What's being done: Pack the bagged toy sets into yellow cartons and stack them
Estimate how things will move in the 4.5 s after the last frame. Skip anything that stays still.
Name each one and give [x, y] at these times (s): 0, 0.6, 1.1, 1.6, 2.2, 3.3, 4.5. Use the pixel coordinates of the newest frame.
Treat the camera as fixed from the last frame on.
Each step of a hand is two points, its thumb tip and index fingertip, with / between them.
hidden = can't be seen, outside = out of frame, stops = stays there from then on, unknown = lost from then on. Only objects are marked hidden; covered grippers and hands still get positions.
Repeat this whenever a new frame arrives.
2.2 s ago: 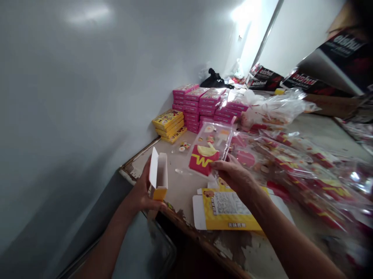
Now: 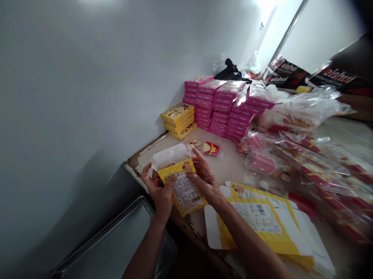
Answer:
yellow carton: [182, 184] [190, 186] [187, 186] [189, 186] [196, 187] outside outside
left hand: [176, 174]/[152, 163] [183, 178]/[183, 181] [190, 181]/[183, 184] [185, 178]/[184, 178] [196, 180]/[194, 176] outside outside
right hand: [189, 174]/[194, 150] [205, 174]/[204, 176] [207, 186]/[202, 165] [211, 184]/[199, 174] [208, 179]/[203, 174] unknown

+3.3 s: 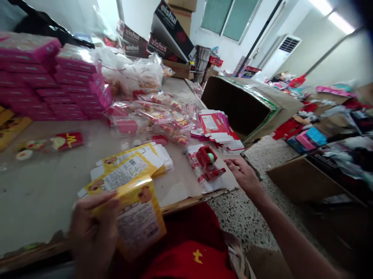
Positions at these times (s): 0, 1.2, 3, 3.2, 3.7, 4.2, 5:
yellow carton: [135, 217] [195, 220] outside stops
yellow carton: [119, 177] [119, 177] [119, 177] [123, 183] [137, 178] [156, 184] [170, 196]
left hand: [126, 199]/[123, 194] [205, 182]/[201, 190] unknown
right hand: [224, 163]/[223, 164] [233, 191]/[233, 193] [157, 190]/[161, 194] [151, 165]/[156, 163] [159, 175]/[168, 171] [175, 186]/[184, 176] [181, 198]/[177, 202]

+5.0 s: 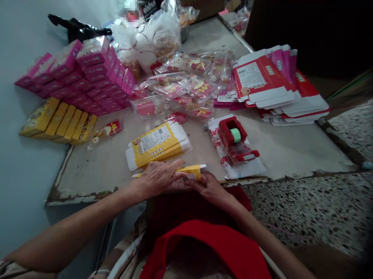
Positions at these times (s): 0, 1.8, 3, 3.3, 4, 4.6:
yellow carton: [178, 177] [171, 208] [171, 200] [179, 206] [197, 213] [193, 223]
left hand: [180, 174]/[181, 164] [155, 175]/[154, 166] [164, 171]/[164, 170] [179, 176]/[179, 176] [210, 169]/[203, 175] [224, 202]/[209, 184]
right hand: [183, 182]/[182, 184] [174, 170]/[171, 163] [247, 146]/[247, 144] [234, 148]/[241, 152] [254, 171]/[263, 177] [220, 191]/[222, 197]

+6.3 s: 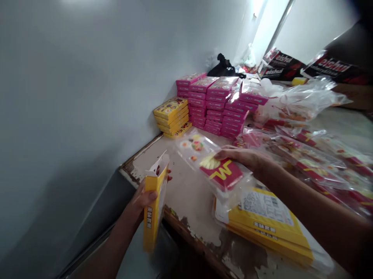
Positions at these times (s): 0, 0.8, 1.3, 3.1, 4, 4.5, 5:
yellow carton: [155, 203] [194, 213] [207, 225] outside outside outside outside
clear bagged toy set: [211, 163] [227, 181] hidden [278, 244] hidden hidden hidden
left hand: [153, 192]/[161, 172] [216, 234]/[178, 193] [213, 236]/[191, 192] [271, 278]/outside [331, 271]/[329, 272] outside outside
right hand: [212, 160]/[212, 163] [222, 227]/[233, 224] [233, 228]/[234, 247] unknown

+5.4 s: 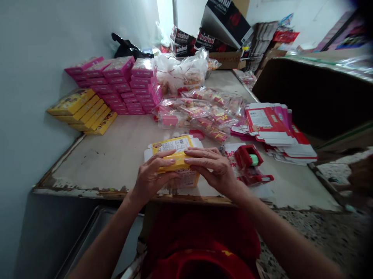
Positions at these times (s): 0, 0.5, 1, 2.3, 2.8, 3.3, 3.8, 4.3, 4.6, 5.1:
yellow carton: [181, 168] [196, 192] [213, 215] [226, 233] [65, 85] [65, 94] stops
yellow carton: [174, 145] [174, 145] [174, 145] [174, 145] [174, 145] [174, 145] [171, 146] [193, 176] [189, 168] [188, 165]
left hand: [179, 174]/[174, 163] [196, 172]/[191, 163] [219, 187]/[214, 186] [235, 230]/[225, 196] [39, 100]/[36, 90] unknown
right hand: [194, 166]/[184, 161] [283, 156]/[285, 148] [265, 171]/[267, 175] [226, 202]/[232, 191] unknown

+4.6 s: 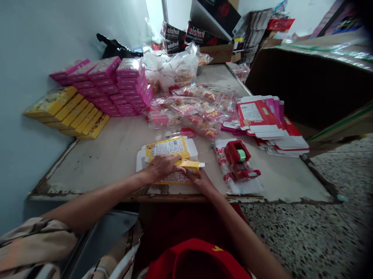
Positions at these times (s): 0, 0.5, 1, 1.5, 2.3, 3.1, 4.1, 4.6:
yellow carton: [178, 169] [175, 165] [178, 200] [176, 216] [173, 213] [184, 194] [199, 214] [169, 200]
left hand: [186, 172]/[181, 163] [182, 161]/[180, 157] [169, 171]/[161, 157] [159, 175]/[163, 174] [164, 175]/[166, 174] [185, 161]/[181, 162] [232, 180]/[226, 181] [174, 191]/[175, 167]
right hand: [182, 171]/[178, 164] [186, 166]/[190, 158] [183, 172]/[191, 147] [181, 168]/[178, 169] [180, 173]/[183, 171] [245, 166]/[250, 170] [234, 186]/[241, 191] [191, 179]/[195, 174]

